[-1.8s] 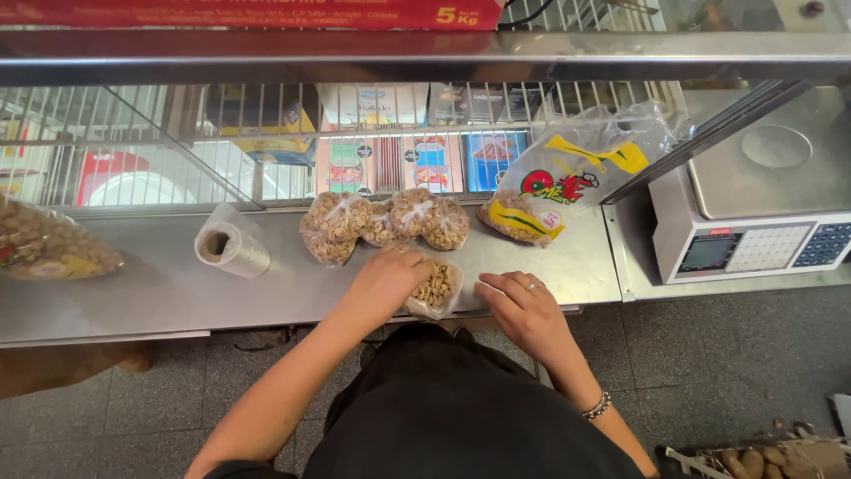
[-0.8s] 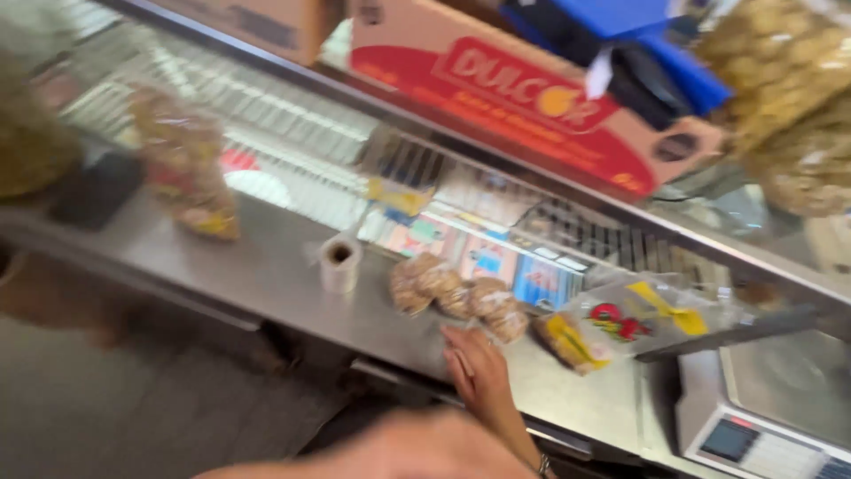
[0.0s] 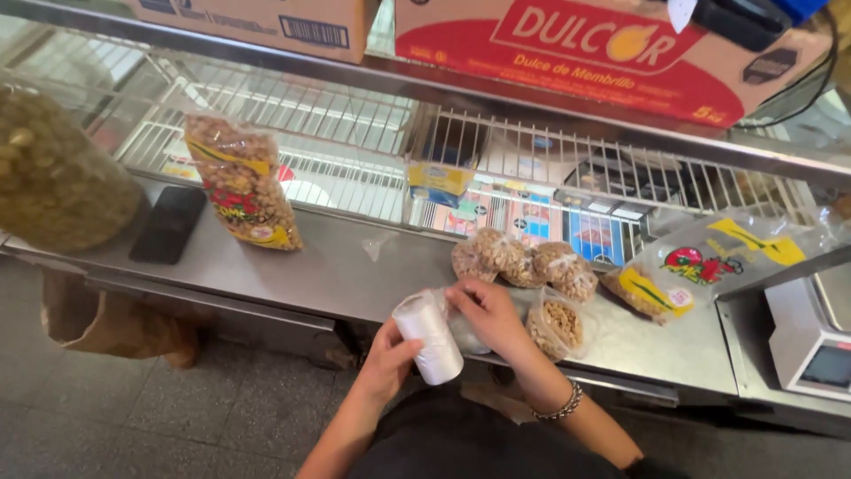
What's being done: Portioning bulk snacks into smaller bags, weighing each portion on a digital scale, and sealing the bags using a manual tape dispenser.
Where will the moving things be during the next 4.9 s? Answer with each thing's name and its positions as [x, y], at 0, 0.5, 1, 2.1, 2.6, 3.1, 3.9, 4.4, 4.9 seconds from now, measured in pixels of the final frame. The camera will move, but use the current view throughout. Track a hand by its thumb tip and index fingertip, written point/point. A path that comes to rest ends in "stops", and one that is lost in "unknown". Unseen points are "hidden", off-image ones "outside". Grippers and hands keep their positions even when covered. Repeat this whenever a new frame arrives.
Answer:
roll of clear plastic bags: [428, 338] [421, 358] [443, 350] [407, 251] stops
small clear bag of peanuts: [557, 327] [557, 327] [557, 327] [557, 327] [557, 327] [557, 327] [576, 314] [606, 303] [606, 303]
thin clear plastic bag: [449, 309] [490, 324] [532, 321] [496, 326] [504, 354] [591, 340] [514, 328] [580, 357] [588, 357]
left hand: [428, 340]/[425, 303] [405, 333]/[433, 309] [449, 320]/[453, 293] [462, 313]/[467, 305] [473, 335]/[461, 322] [564, 342]/[565, 340] [505, 329]/[509, 329] [565, 349]/[564, 351] [551, 371]/[542, 381]
right hand: [448, 291]/[445, 298] [533, 273]/[529, 289] [543, 290]/[533, 309] [526, 344]/[545, 345] [530, 353]/[530, 339] [607, 359]/[581, 316] [582, 299]/[591, 295] [590, 390]/[575, 333] [614, 365]/[629, 382]

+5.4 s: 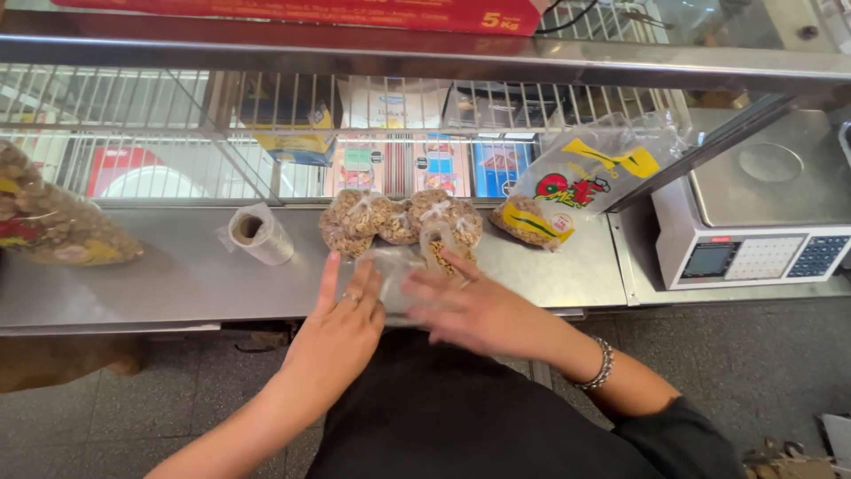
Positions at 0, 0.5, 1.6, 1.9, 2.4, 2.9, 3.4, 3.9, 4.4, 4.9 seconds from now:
thin clear plastic bag: [396, 282] [382, 268] [395, 283] [394, 282] [399, 277] [383, 279] [382, 276] [382, 276] [382, 276] [370, 273]
left hand: [364, 329]/[371, 306] [372, 290]/[372, 293] [370, 311]/[379, 315] [362, 310]/[370, 319] [380, 306]/[382, 313] [357, 308]/[372, 303] [377, 322]/[381, 295] [362, 327]/[370, 306] [364, 317]/[374, 303] [357, 303]/[358, 303]
right hand: [435, 339]/[405, 319] [445, 262]/[442, 269] [440, 278]/[442, 272] [445, 273]/[442, 265] [422, 274]/[414, 267] [449, 260]/[441, 258] [438, 281]/[426, 273] [437, 272]/[435, 270] [433, 261]/[428, 256] [383, 281]/[376, 271]

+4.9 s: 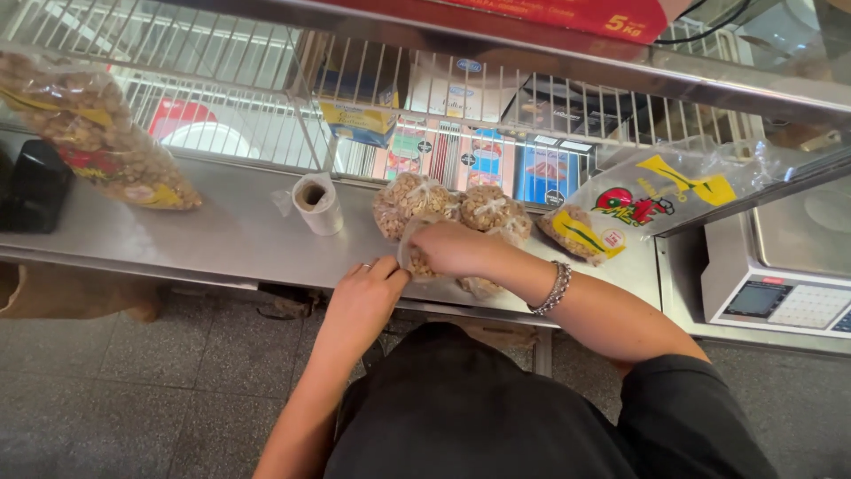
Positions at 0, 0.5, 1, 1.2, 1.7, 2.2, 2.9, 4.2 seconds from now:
small clear bag of peanuts: [480, 283] [480, 283] [531, 262] [537, 271] [511, 301] [523, 279] [505, 273] [505, 273]
thin clear plastic bag: [416, 257] [426, 244] [430, 241] [430, 241] [430, 241] [430, 241] [430, 241] [547, 260]
left hand: [399, 283]/[400, 284] [422, 289]/[435, 276] [487, 269]/[488, 271] [493, 275]/[494, 275] [489, 307]/[479, 327] [498, 283]/[495, 285] [414, 272]/[409, 238] [521, 253]/[523, 246]
right hand: [426, 266]/[419, 256] [488, 237]/[476, 229] [568, 260]/[575, 266] [570, 276]/[569, 279] [521, 312]/[529, 318] [544, 295]/[547, 290] [577, 319]/[575, 308] [582, 242]/[577, 233]

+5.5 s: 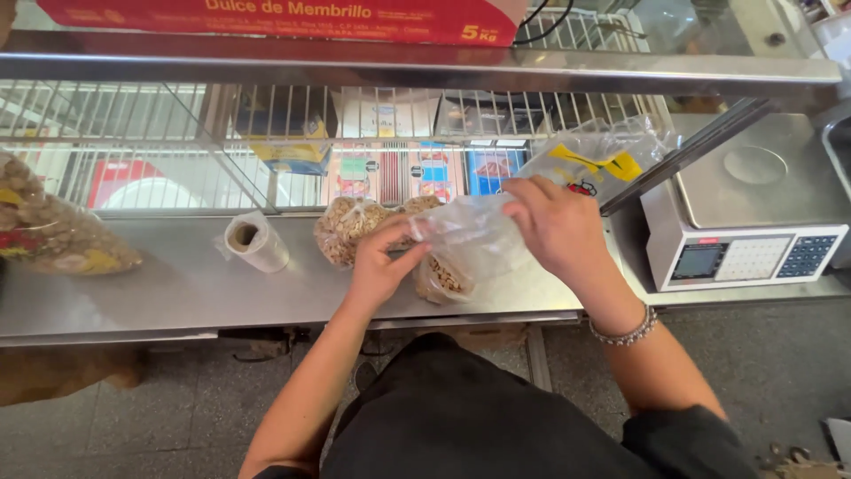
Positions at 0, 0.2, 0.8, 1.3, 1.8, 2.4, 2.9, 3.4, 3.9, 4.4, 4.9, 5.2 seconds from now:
small clear bag of peanuts: [444, 278] [444, 278] [444, 278] [455, 276] [468, 312] [483, 303] [478, 309] [471, 309] [464, 321] [473, 306] [489, 307] [485, 318]
thin clear plastic bag: [468, 237] [473, 240] [366, 275] [349, 265] stops
left hand: [435, 248]/[429, 232] [446, 220]/[442, 208] [374, 241]/[391, 191] [429, 288]/[427, 283] [462, 310]/[441, 346] [473, 294]/[477, 298] [463, 300]/[465, 289] [464, 291]/[463, 290] [464, 295]/[464, 301] [456, 296]/[452, 293] [475, 281]/[469, 283] [482, 298]/[472, 291]
right hand: [499, 209]/[503, 189] [538, 218]/[522, 225] [499, 277]/[473, 263] [493, 272]/[491, 269] [491, 320]/[498, 325] [492, 306]/[490, 303] [488, 283]/[481, 283] [483, 285]/[471, 268] [473, 297]/[468, 274] [494, 281]/[489, 284] [491, 279]/[485, 284] [487, 278]/[487, 281]

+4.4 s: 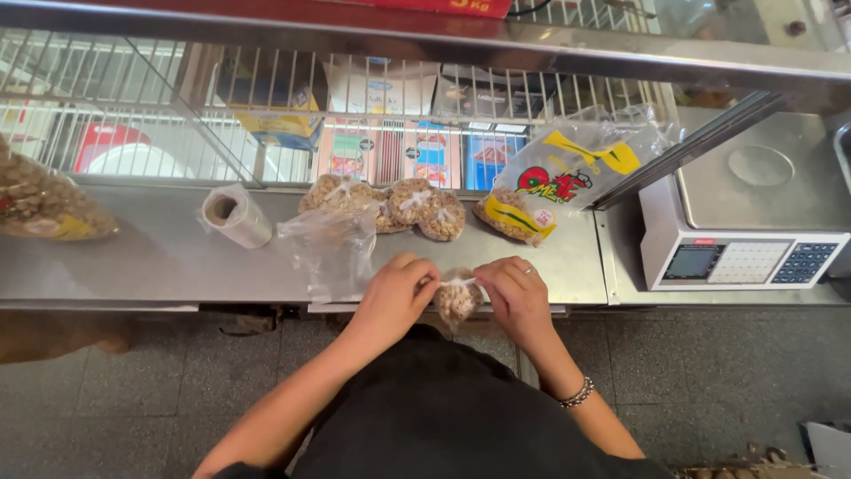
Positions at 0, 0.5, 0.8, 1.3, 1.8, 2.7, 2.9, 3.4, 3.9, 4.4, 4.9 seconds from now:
small clear bag of peanuts: [456, 298] [471, 301] [465, 311] [456, 275] [457, 271] [461, 265] [470, 266] [472, 251] [464, 252] [456, 253] [449, 254]
large yellow-and-red printed snack bag, mostly empty: [558, 181] [558, 181] [558, 181] [558, 181] [558, 181] [558, 181] [558, 181] [558, 181] [553, 182] [527, 235] [521, 219]
left hand: [439, 286]/[436, 284] [460, 273]/[453, 274] [465, 291]/[455, 283] [457, 268]/[451, 268] [459, 252]/[455, 251] [463, 270]/[455, 233] [464, 296]/[483, 254] [465, 277]/[468, 237] [524, 270]/[490, 170] [511, 263]/[500, 235] [302, 237]/[294, 193]
right hand: [479, 274]/[473, 277] [474, 272]/[468, 277] [471, 271]/[470, 274] [470, 253]/[469, 256] [469, 261]/[471, 244] [481, 274]/[483, 267] [503, 268]/[504, 258] [543, 244]/[581, 223] [554, 230]/[540, 230] [548, 291]/[519, 245] [531, 268]/[526, 239]

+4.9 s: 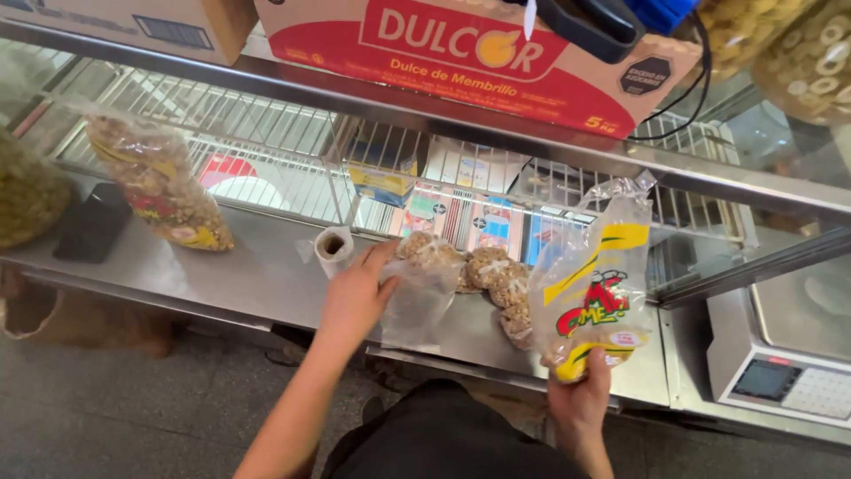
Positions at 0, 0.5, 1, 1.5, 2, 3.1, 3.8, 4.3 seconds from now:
thin clear plastic bag: [419, 299] [437, 295] [427, 288] [436, 284] [418, 280] [415, 303] [415, 303] [408, 301]
large yellow-and-red printed snack bag, mostly empty: [593, 299] [564, 287] [521, 301] [532, 281] [501, 275] [452, 246] [423, 236] [427, 226]
left hand: [394, 278]/[396, 239] [397, 289]/[403, 285] [413, 313]/[400, 313] [421, 308]/[418, 307] [411, 291]/[416, 286] [399, 293]/[407, 290] [397, 296]/[404, 294] [396, 285]/[401, 283]
right hand: [597, 348]/[592, 320] [589, 342]/[612, 321] [584, 348]/[607, 319] [611, 310]/[609, 275] [579, 302]/[579, 272] [544, 236]/[553, 235] [502, 224]/[513, 212] [511, 204]/[546, 209]

